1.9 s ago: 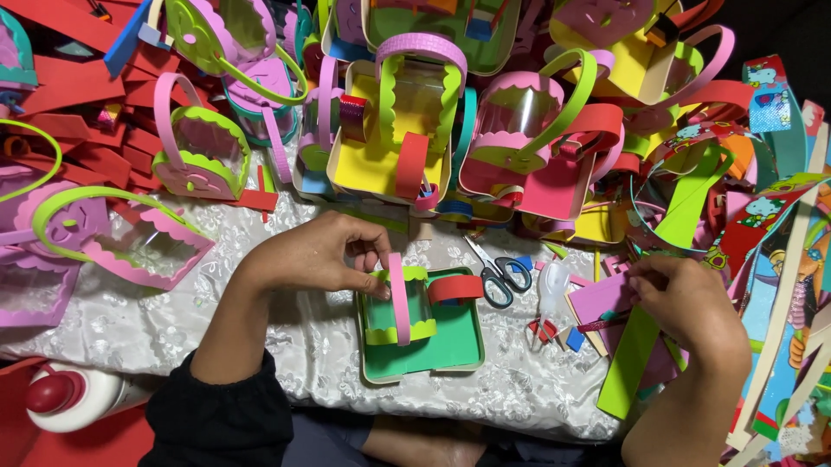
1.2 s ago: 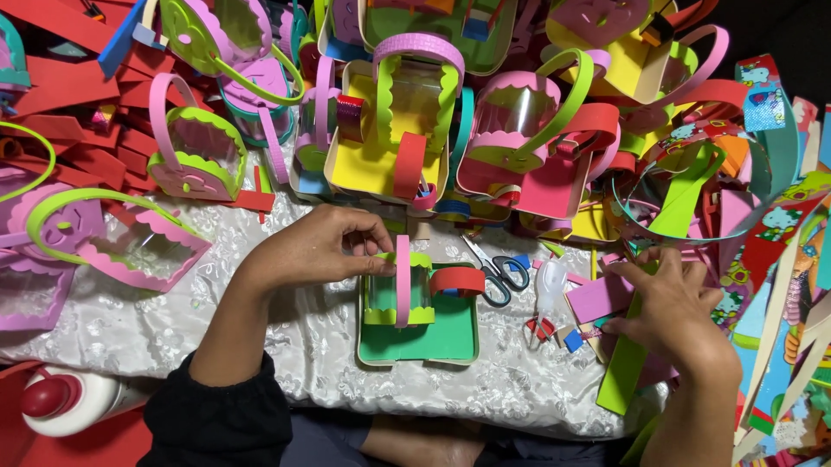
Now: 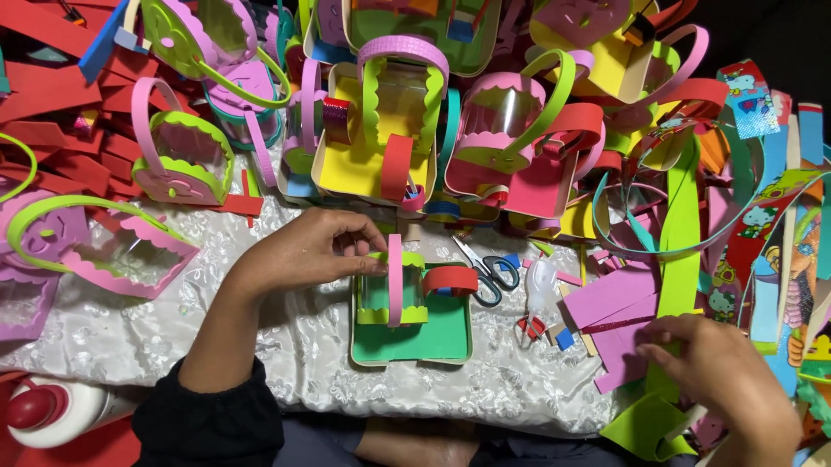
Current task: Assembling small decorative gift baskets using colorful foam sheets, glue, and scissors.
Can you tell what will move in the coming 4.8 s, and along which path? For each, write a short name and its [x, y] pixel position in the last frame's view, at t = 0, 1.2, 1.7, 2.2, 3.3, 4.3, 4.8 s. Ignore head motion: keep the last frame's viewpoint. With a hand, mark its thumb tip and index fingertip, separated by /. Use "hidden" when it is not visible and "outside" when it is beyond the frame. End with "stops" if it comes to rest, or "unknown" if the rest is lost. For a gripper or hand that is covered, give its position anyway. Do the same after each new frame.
long lime green foam offcut: [677, 279] [788, 287] [784, 253] [778, 209] [691, 242] [717, 253] [736, 260]
red cartoon-print strip: [760, 218] [741, 248] [701, 196] [669, 153] [782, 228] [724, 253] [724, 253]
left hand: [383, 269]/[386, 259] [384, 266]/[387, 255] [384, 270]/[382, 250] [383, 263]/[386, 250] [385, 265]/[386, 252] [386, 264]/[384, 246] [308, 237]/[345, 230]
right hand: [642, 347]/[637, 343] [818, 272]/[773, 276] unknown

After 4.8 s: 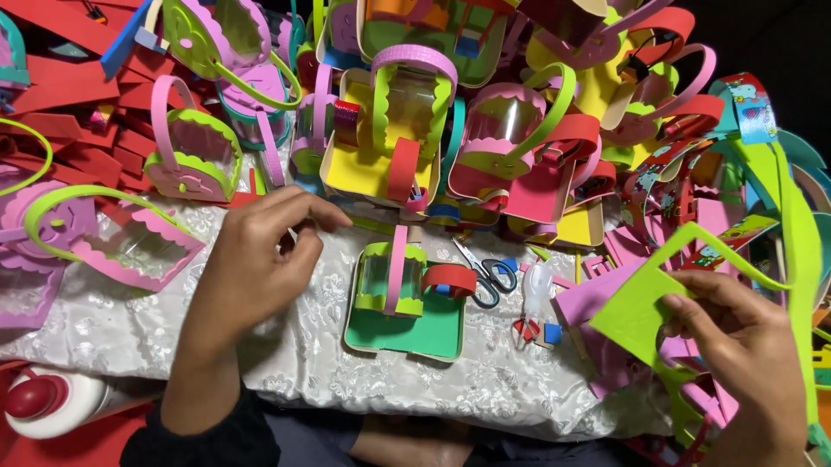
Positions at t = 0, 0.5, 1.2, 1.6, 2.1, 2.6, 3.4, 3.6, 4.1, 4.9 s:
black-handled scissors: [484, 272] [484, 272] [484, 272] [484, 272] [484, 272] [485, 271] [599, 335] [576, 338] [601, 342] [601, 380]
small white glue bottle: [535, 289] [535, 289] [533, 301] [555, 274] [532, 259] [533, 247] stops
long lime green foam offcut: [727, 259] [758, 213] [698, 266] [663, 295] [671, 287] [672, 288] stops
left hand: [319, 233]/[354, 228] [537, 390]/[524, 375] [516, 463]/[517, 456] outside/[513, 460] [542, 464]/[542, 445] [549, 415]/[546, 391] [535, 350]/[530, 347] [532, 338]/[524, 347] [546, 343]/[551, 353] [551, 339]/[551, 336]
right hand: [668, 307]/[667, 282] [565, 325]/[550, 324] [544, 301]/[522, 298] [562, 294]/[547, 270] [546, 258]/[532, 247] [485, 301]/[504, 287] [570, 348]/[569, 344] [546, 354]/[552, 351] [566, 359]/[573, 350] [579, 398]/[628, 403]

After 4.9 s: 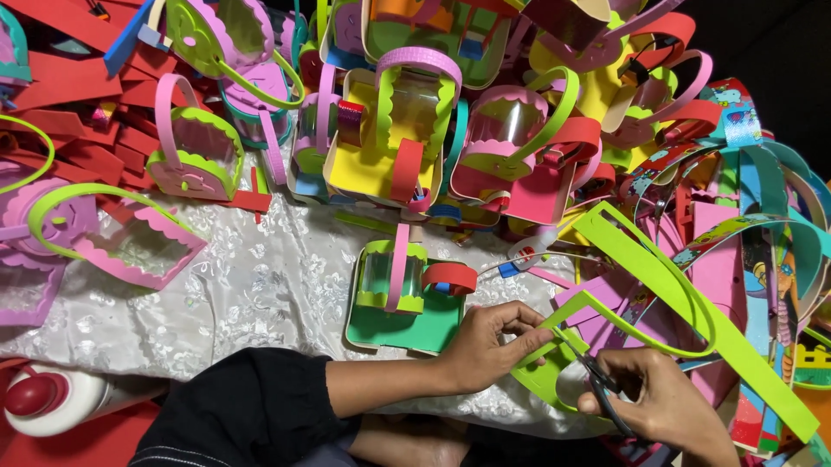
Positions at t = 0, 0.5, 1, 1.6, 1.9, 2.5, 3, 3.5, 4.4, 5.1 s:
black-handled scissors: [597, 376] [595, 375] [592, 371] [671, 361] [650, 355] [583, 400] [559, 379] [550, 373] [643, 335] [596, 240]
small lime green foam rectangle: hidden hidden hidden hidden hidden hidden hidden hidden [552, 319] [513, 230]
left hand: [549, 336]/[548, 333] [551, 345]/[553, 343] [553, 346]/[550, 345] [540, 322]/[535, 311] [553, 345]/[547, 333] [537, 319]/[531, 300] [533, 321]/[520, 302] [530, 321]/[518, 298] [524, 334]/[541, 314] [509, 243]/[514, 214]
right hand: [575, 394]/[623, 399] [572, 398]/[600, 390] [567, 398]/[622, 400] [639, 372]/[653, 346] [644, 361]/[659, 340] [587, 419]/[571, 438] [556, 398]/[555, 413] [544, 392]/[548, 409] [602, 347]/[606, 335] [538, 256]/[558, 246]

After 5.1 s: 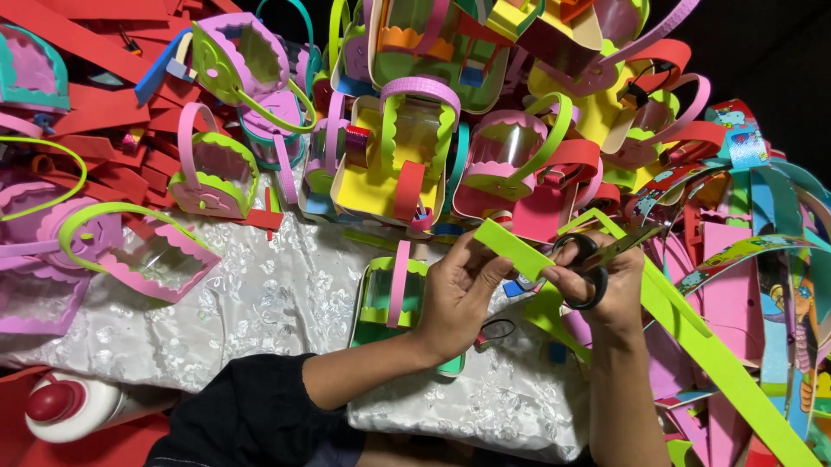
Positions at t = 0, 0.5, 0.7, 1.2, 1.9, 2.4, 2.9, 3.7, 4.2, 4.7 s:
black-handled scissors: [597, 259] [539, 283] [535, 291] [597, 276] [538, 277] [517, 291] [511, 291] [507, 291] [505, 288] [511, 291]
small lime green foam rectangle: [513, 249] [494, 225] [487, 216] [514, 275] [490, 241] [483, 224] [487, 224] [479, 220] [475, 218] [482, 229]
left hand: [507, 262]/[512, 233] [489, 252]/[487, 223] [489, 249]/[479, 212] [497, 282]/[521, 261] [497, 253]/[492, 219] [483, 242]/[479, 207] [478, 245]/[473, 208] [479, 243]/[472, 207] [477, 241]/[471, 207] [487, 250]/[485, 221]
right hand: [540, 276]/[560, 265] [514, 322]/[518, 301] [517, 332]/[510, 307] [546, 278]/[555, 260] [509, 303]/[512, 292] [500, 326]/[507, 313] [481, 320]/[511, 308] [476, 319]/[513, 312] stops

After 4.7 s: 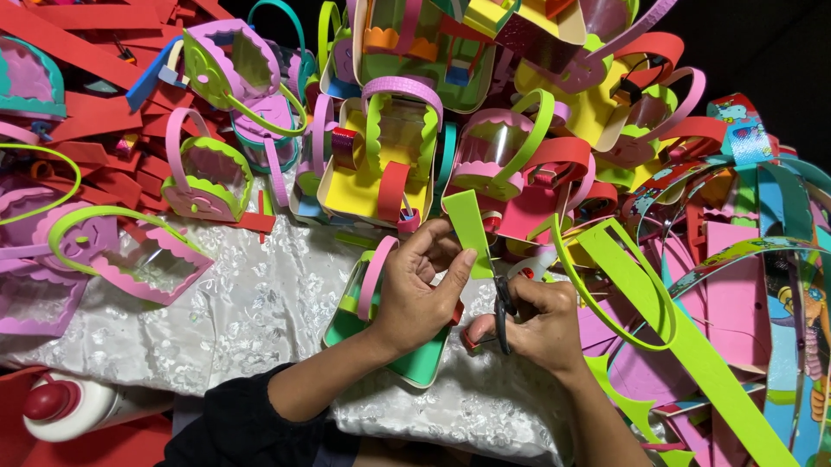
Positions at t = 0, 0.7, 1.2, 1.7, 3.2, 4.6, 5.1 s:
small lime green foam rectangle: [469, 232] [470, 234] [466, 231] [479, 250] [489, 279] [489, 275] [491, 298]
left hand: [474, 254]/[472, 224] [471, 254]/[468, 218] [468, 251]/[463, 214] [477, 259]/[472, 267] [480, 267]/[470, 277] [479, 262]/[477, 265] [486, 273]/[481, 277]

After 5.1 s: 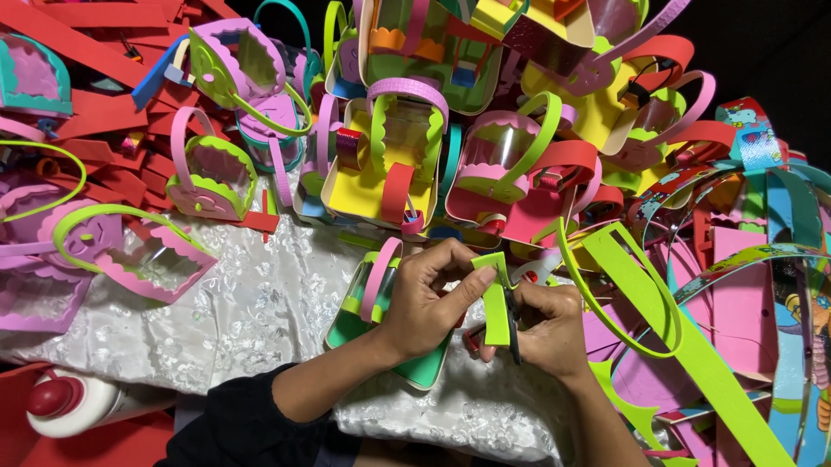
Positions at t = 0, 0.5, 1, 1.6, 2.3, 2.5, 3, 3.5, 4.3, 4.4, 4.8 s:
black-handled scissors: [510, 306] [512, 300] [547, 275] [531, 294] [571, 281] [563, 289] [550, 292] [508, 305] stops
small lime green foam rectangle: [493, 298] [498, 301] [488, 257] [476, 267] [494, 259] [490, 253] [492, 240] [467, 222] [465, 226] stops
left hand: [489, 273]/[483, 277] [493, 276]/[490, 280] [473, 243]/[481, 215] [473, 258]/[480, 230] [497, 264]/[492, 235] [495, 254]/[501, 271] [495, 274]/[493, 236] [477, 255]/[466, 209] [466, 249]/[433, 190] [464, 249]/[420, 187] [467, 250]/[432, 184]
right hand: [468, 329]/[511, 328] [477, 312]/[510, 323] [504, 295]/[520, 298] [493, 309]/[508, 299] [513, 280]/[532, 272] [511, 277]/[531, 273] [496, 287]/[517, 280] [478, 342]/[492, 323] [475, 340]/[502, 330] stops

